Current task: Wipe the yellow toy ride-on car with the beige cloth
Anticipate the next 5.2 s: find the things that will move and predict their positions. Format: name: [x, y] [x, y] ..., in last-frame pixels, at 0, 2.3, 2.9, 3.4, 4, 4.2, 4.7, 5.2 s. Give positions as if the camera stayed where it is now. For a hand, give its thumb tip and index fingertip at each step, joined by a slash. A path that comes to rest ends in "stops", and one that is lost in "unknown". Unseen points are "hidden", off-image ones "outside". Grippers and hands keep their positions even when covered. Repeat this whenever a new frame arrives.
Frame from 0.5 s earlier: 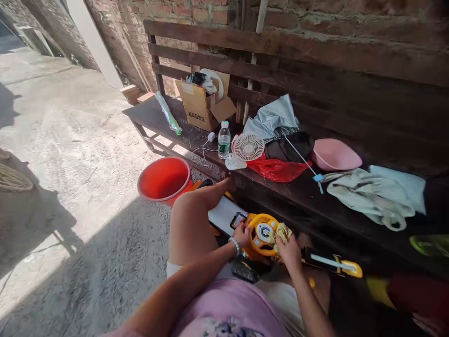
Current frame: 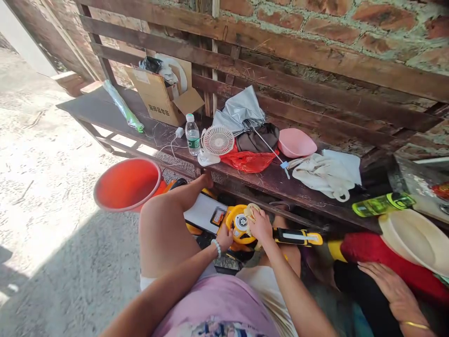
beige cloth: [252, 214] [245, 240] [244, 224] [278, 231] [299, 245] [303, 236] [318, 240] [315, 248]
left hand: [237, 226]/[232, 228] [231, 220]/[232, 231] [232, 221]/[232, 230] [232, 222]/[228, 226] [231, 231]/[234, 217] stops
right hand: [251, 219]/[252, 209] [249, 252]/[243, 239] [246, 236]/[244, 223] [286, 235]/[284, 218] [305, 236]/[306, 232] [303, 237]/[305, 232] [324, 235]/[325, 229] [322, 237]/[319, 238]

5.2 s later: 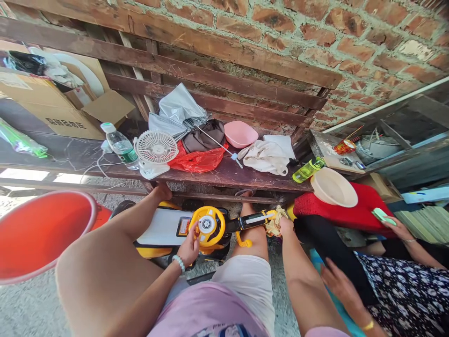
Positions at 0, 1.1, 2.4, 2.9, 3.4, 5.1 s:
beige cloth: [274, 222] [252, 230] hidden hidden [260, 222] [278, 227]
left hand: [199, 236]/[197, 223] [200, 235]/[198, 221] [205, 244]/[202, 225] [208, 244]/[202, 223] [201, 238]/[199, 222] [201, 235]/[197, 221]
right hand: [277, 211]/[276, 212] [254, 234]/[250, 227] unknown

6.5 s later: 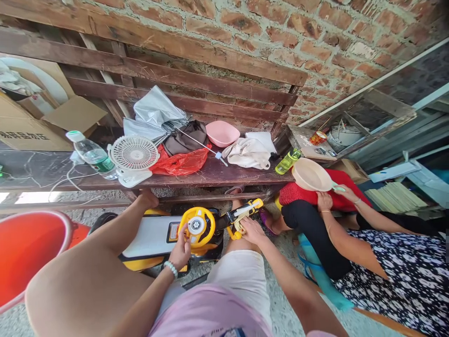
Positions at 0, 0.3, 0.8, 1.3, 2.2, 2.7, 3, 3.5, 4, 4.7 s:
beige cloth: [240, 226] [248, 220] [245, 220] [261, 214] [265, 219] [259, 209] [259, 210] [258, 213] [252, 204] [240, 207]
right hand: [242, 233]/[238, 226] [247, 226]/[245, 219] [243, 230]/[242, 222] [261, 207]/[263, 206] [265, 211]/[267, 212] [264, 198]/[263, 200] unknown

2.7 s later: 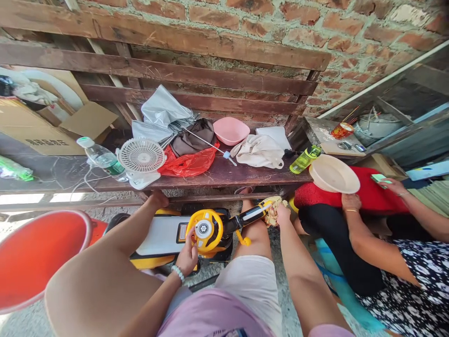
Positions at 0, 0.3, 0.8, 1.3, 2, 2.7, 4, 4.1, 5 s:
beige cloth: [271, 212] [270, 213] [270, 216] [262, 206] [249, 209] [236, 212] [233, 214] [240, 212] [251, 223]

